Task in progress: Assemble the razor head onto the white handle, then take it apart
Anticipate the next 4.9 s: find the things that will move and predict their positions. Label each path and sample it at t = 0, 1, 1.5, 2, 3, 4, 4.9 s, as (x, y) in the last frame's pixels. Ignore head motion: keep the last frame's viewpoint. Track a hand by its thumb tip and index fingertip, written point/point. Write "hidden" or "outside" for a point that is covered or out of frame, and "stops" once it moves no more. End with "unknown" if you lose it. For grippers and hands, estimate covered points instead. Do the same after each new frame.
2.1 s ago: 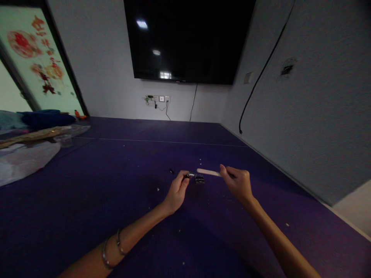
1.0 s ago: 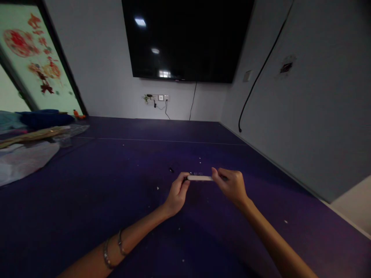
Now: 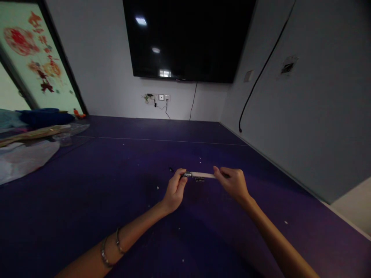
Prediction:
white and black razor handle: (184, 175) (181, 173) (183, 173) (183, 173) (183, 172) (180, 170) (182, 190)
white toothbrush: (208, 175) (195, 175) (191, 187) (187, 195) (190, 187) (197, 172) (196, 174)
right hand: (215, 170)/(225, 184) (196, 182)/(191, 189) (193, 197)/(189, 204) (190, 201)/(185, 210) (192, 196)/(187, 203) (194, 183)/(188, 180) (197, 172)/(200, 178)

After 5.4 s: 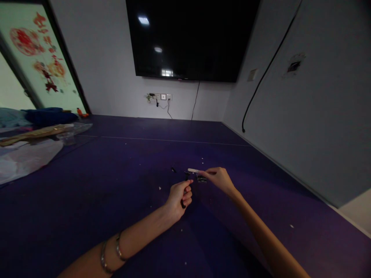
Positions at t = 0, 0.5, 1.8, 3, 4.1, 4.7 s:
white and black razor handle: (185, 192) (185, 193) (185, 192) (182, 170) (183, 174) (183, 174)
white toothbrush: (201, 173) (199, 175) (201, 175) (198, 193) stops
left hand: (190, 182)/(192, 182) (189, 184)/(192, 183) (191, 182)/(193, 182) (188, 169)/(189, 168) (188, 172)/(189, 172) (188, 172)/(189, 172)
right hand: (200, 172)/(202, 178) (198, 173)/(201, 178) (200, 173)/(204, 181) (197, 185)/(199, 189) (203, 177)/(201, 177) (205, 175)/(202, 176)

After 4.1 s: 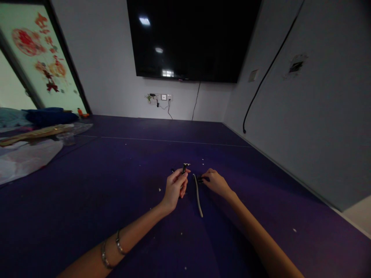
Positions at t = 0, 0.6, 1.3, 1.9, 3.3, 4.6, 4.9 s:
white and black razor handle: (183, 175) (183, 176) (183, 176) (194, 182) (192, 182) (194, 183) (189, 180)
razor head with green strip: hidden hidden (202, 173) (195, 168) (193, 169) (193, 169) (187, 166)
left hand: (188, 173)/(189, 173) (188, 174)/(189, 173) (187, 174)/(189, 173) (196, 184)/(195, 182) (195, 183)/(193, 181) (197, 183)/(197, 180) (195, 178)/(192, 177)
right hand: (204, 179)/(201, 178) (206, 177)/(202, 177) (205, 174)/(198, 172) (201, 169)/(195, 165) (199, 171)/(193, 165) (201, 170)/(194, 164) (202, 170)/(197, 162)

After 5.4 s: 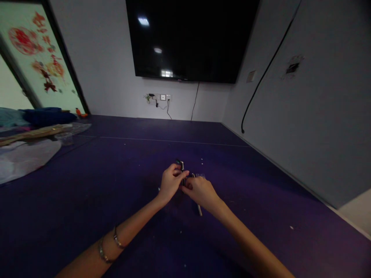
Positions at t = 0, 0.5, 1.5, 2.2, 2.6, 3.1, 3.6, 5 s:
white and black razor handle: (184, 180) (187, 184) (188, 188) (190, 191) stops
razor head with green strip: (180, 163) (186, 172) (187, 176) (188, 176) (188, 176) hidden hidden hidden
black razor head: hidden hidden hidden (172, 171) (173, 170) (187, 169) (191, 174) (191, 175)
left hand: (189, 172)/(184, 170) (177, 166)/(177, 171) (174, 167)/(175, 170) (175, 174)/(174, 169) (174, 172)/(174, 168) (187, 174)/(188, 165) (192, 180)/(195, 169) (191, 178)/(193, 174)
right hand: (182, 187)/(187, 191) (188, 188)/(192, 197) (188, 192)/(193, 199) (200, 174)/(203, 182) (200, 174)/(202, 180) (197, 172)/(195, 168) (196, 173)/(194, 167) (196, 176)/(192, 169)

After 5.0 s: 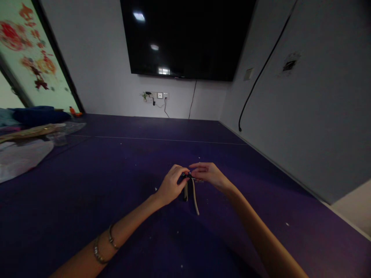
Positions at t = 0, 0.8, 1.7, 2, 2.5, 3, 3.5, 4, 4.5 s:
black razor head: (188, 175) (191, 173) (201, 173) (200, 174) stops
left hand: (188, 177)/(190, 173) (186, 175)/(186, 174) (192, 178)/(194, 171) (196, 180)/(197, 171) (197, 180)/(200, 172) (197, 180)/(200, 172) (198, 181)/(199, 173) (197, 181)/(199, 176) (198, 181)/(199, 176)
right hand: (193, 175)/(189, 168) (197, 177)/(194, 173) (206, 175)/(203, 175) (204, 176)/(201, 175) stops

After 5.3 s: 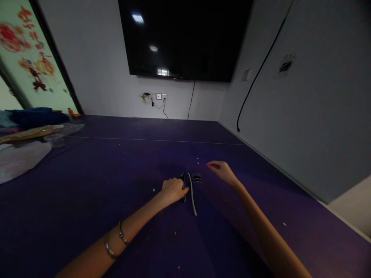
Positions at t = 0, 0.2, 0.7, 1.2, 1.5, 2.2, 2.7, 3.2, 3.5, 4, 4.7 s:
white and black razor handle: (184, 190) (184, 189) (186, 179) (202, 177) (237, 184) (244, 191) stops
white toothbrush: (192, 194) (192, 194) (192, 194) (192, 194) (193, 194) (192, 193) (202, 191) (215, 194) (251, 186) (255, 194) (253, 193)
razor head with green strip: (183, 176) (183, 176) (185, 165) (201, 160) (230, 170) (235, 177) stops
left hand: (188, 188)/(181, 191) (187, 189)/(182, 191) (187, 182)/(183, 184) (191, 184)/(186, 187) (194, 192)/(187, 194) (193, 192)/(189, 194) (201, 190)/(196, 194) (214, 198)/(207, 197) (198, 183)/(196, 181) (192, 182)/(192, 169) (193, 181)/(193, 170)
right hand: (209, 167)/(206, 167) (206, 168)/(203, 168) (191, 171)/(191, 169) (202, 171)/(202, 170) (234, 178)/(232, 180) (242, 186)/(241, 189) (221, 180)/(219, 178) (213, 184)/(211, 182) (246, 179)/(242, 180) (252, 188)/(251, 191) (250, 187)/(249, 190)

